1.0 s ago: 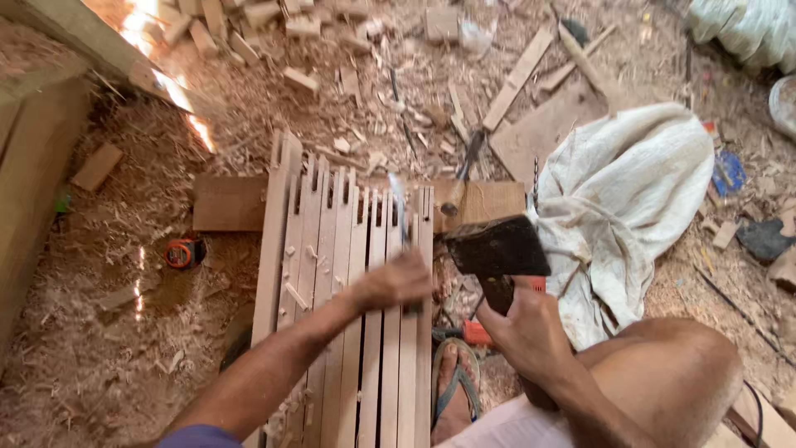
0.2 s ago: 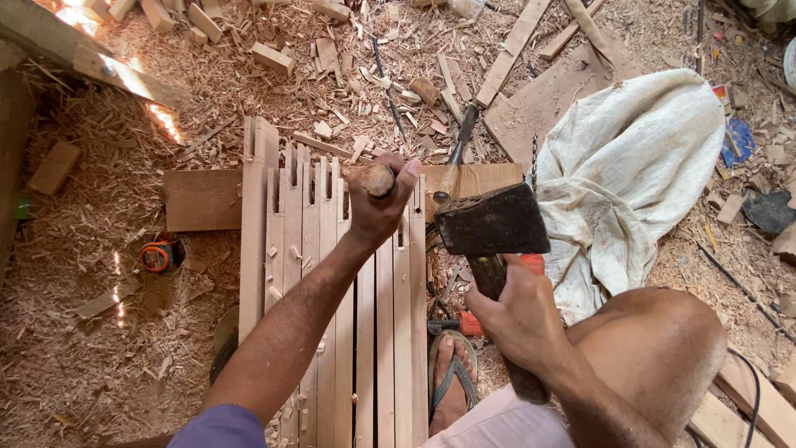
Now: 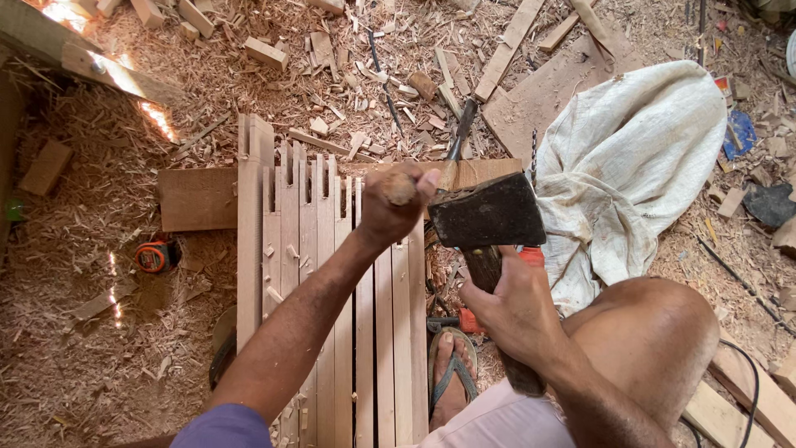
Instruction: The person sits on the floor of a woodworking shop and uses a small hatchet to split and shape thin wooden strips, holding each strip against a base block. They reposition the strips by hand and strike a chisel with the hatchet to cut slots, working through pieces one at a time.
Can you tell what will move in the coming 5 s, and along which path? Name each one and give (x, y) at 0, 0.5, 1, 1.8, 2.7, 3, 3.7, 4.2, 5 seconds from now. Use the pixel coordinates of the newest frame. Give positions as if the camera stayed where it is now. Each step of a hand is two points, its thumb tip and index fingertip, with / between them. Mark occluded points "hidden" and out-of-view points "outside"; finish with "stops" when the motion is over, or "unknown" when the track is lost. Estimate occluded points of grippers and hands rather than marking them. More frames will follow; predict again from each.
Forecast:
hatchet with dark head and wooden handle: (484, 244) (564, 198) (498, 108) (427, 103) (429, 95) (398, 117) (442, 59) (433, 110) (502, 30)
wooden-handled chisel: (398, 195) (409, 178) (413, 140) (404, 138) (400, 155) (393, 171) (398, 160) (395, 167) (398, 131)
left hand: (429, 175)/(422, 194) (438, 163)/(435, 175) (436, 130)/(437, 142) (429, 136)/(424, 144) (421, 100)/(420, 106) (424, 134)/(423, 139) (413, 119)/(411, 135) (412, 132)/(411, 151) (421, 78)/(420, 90)
right hand: (465, 279)/(479, 260) (492, 232)/(508, 222) (481, 179)/(501, 147) (440, 150)/(459, 150) (428, 156)/(443, 130) (420, 163)/(423, 140) (424, 115)/(446, 101) (439, 159)/(448, 146) (476, 78)/(489, 80)

